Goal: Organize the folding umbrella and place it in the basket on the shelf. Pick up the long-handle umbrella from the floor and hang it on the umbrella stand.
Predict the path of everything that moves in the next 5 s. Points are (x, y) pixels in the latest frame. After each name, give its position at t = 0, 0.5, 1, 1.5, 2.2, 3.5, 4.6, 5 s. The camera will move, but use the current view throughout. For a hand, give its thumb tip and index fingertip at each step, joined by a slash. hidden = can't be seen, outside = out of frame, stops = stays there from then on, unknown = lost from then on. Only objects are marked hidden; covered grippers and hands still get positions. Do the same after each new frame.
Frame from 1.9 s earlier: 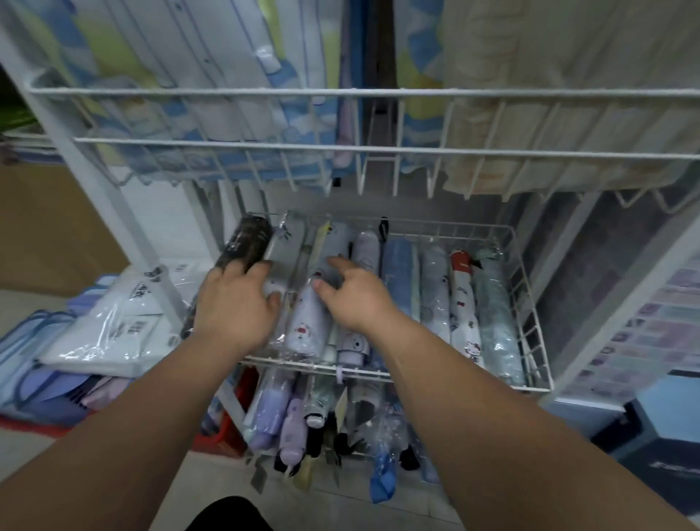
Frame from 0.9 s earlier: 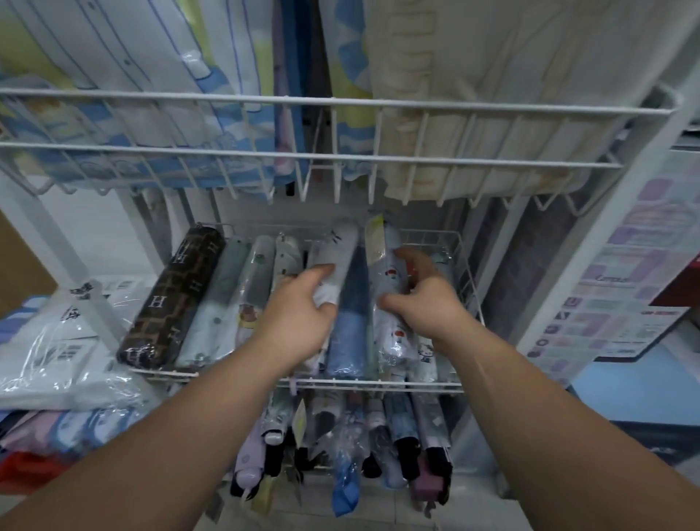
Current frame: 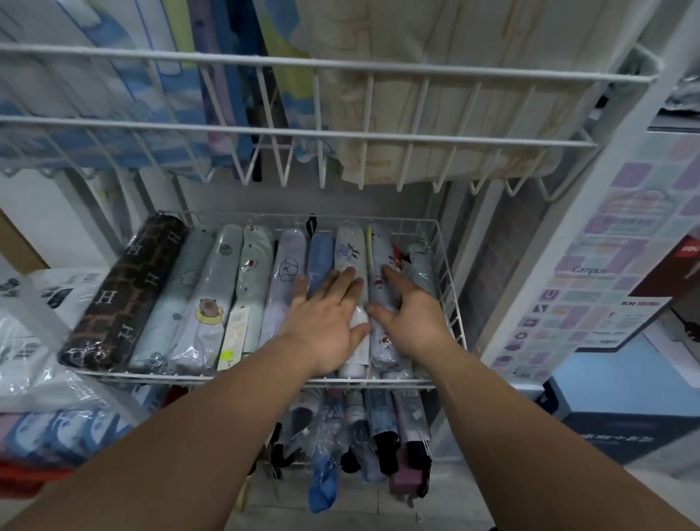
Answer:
brown H-patterned folding umbrella: (125, 292) (125, 292) (120, 285) (152, 270) (399, 281) (419, 298) hidden hidden
left hand: (369, 319)/(359, 273) (344, 306)/(339, 270) (143, 302)/(126, 271) (168, 289)/(158, 246) (396, 304)/(388, 257) (404, 313)/(411, 287) outside outside
right hand: (366, 303)/(385, 265) (374, 296)/(379, 269) (180, 286)/(191, 260) (203, 273)/(213, 242) (405, 265)/(413, 227) (432, 329)/(425, 294) outside outside

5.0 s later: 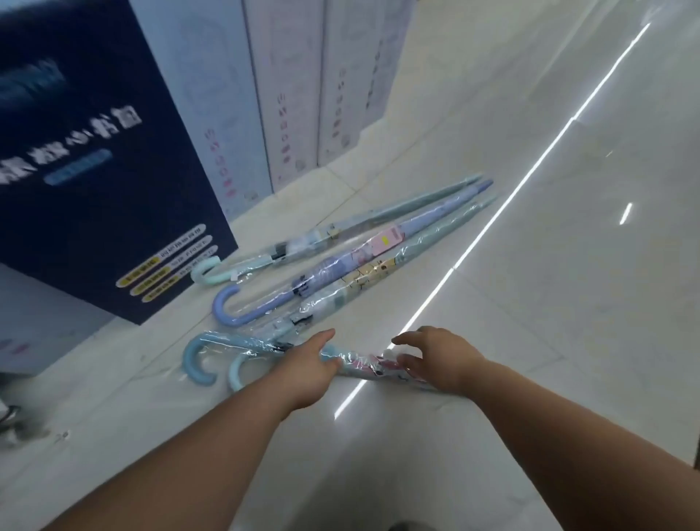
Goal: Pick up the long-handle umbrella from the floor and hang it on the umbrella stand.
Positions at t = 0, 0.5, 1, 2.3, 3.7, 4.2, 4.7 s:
long umbrella with blue handle and pink print: (370, 366) (387, 366) (575, 378) hidden hidden hidden hidden
left hand: (340, 357)/(335, 326) (347, 380)/(340, 347) (520, 389)/(425, 236) unknown
right hand: (397, 355)/(393, 339) (404, 372)/(395, 358) outside/(661, 416) unknown

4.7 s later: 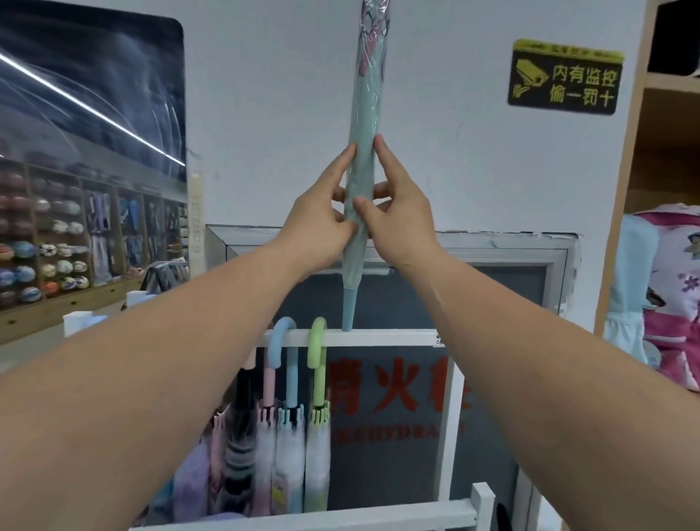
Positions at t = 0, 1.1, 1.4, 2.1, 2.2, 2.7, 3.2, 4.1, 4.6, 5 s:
long umbrella with blue handle and pink print: (373, 38) (390, 157) (368, 224) (350, 267) (352, 271) (363, 288) (358, 299) (356, 357) (374, 392) (372, 403)
left hand: (355, 217)/(354, 142) (371, 237)/(360, 181) (363, 295)/(354, 226) (341, 264)/(342, 230) (346, 270)/(341, 232) (360, 287)/(342, 237) (359, 294)/(347, 236) (354, 305)/(347, 251) (359, 204)/(335, 181) (379, 232)/(359, 211)
right hand: (361, 197)/(381, 133) (359, 309)/(382, 240) (369, 281)/(376, 249) (349, 309)/(346, 276) (352, 298)/(349, 276) (360, 283)/(357, 267) (354, 294)/(353, 277) (351, 277)/(353, 261) (343, 313)/(354, 296) (346, 319)/(354, 305)

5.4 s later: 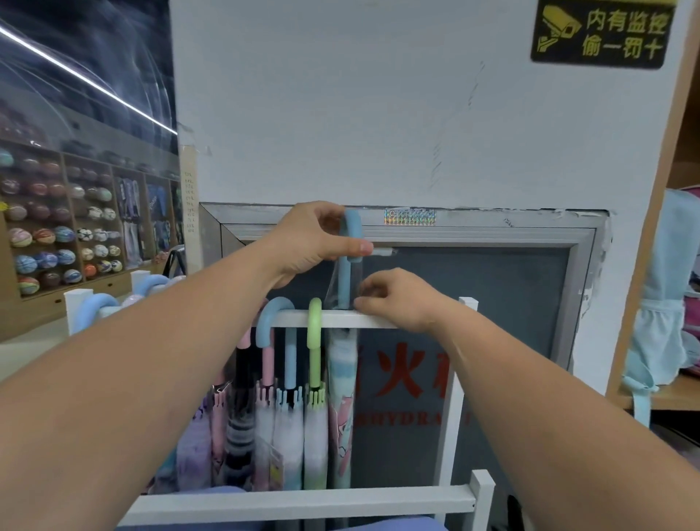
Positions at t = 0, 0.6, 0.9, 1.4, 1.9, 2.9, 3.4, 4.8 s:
long umbrella with blue handle and pink print: (343, 414) (340, 456) (338, 459) (360, 463) stops
left hand: (370, 254)/(356, 224) (368, 339)/(356, 308) (364, 350)/(352, 307) (365, 365)/(338, 288) outside/(446, 443) unknown
right hand: (355, 299)/(357, 293) (352, 307)/(346, 291) (350, 319)/(344, 300) (370, 333)/(364, 295) outside/(550, 509) unknown

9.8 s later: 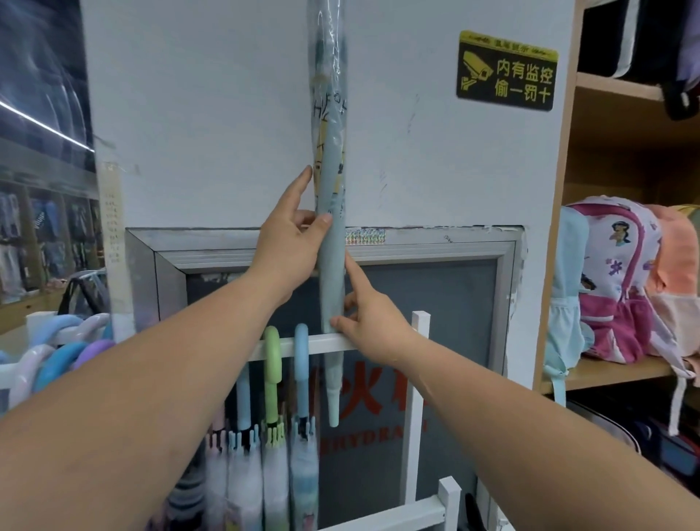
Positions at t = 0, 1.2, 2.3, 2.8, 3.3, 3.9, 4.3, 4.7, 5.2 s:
long umbrella with mint handle and yellow print: (330, 159) (335, 304) (330, 398) (333, 404) (334, 449) (335, 516) (340, 506) (340, 506) hidden
left hand: (327, 214)/(308, 166) (334, 261)/(327, 212) (326, 303)/(334, 269) (327, 316)/(336, 280) (328, 330)/(316, 305) (313, 376)/(304, 314) (330, 364)/(311, 294) (546, 478)/(499, 395) outside
right hand: (332, 315)/(344, 247) (344, 280)/(344, 250) (355, 183)/(356, 163) (344, 203)/(342, 165) (337, 273)/(330, 231) (328, 376)/(318, 324) (355, 367)/(362, 310) (593, 471)/(577, 418) outside

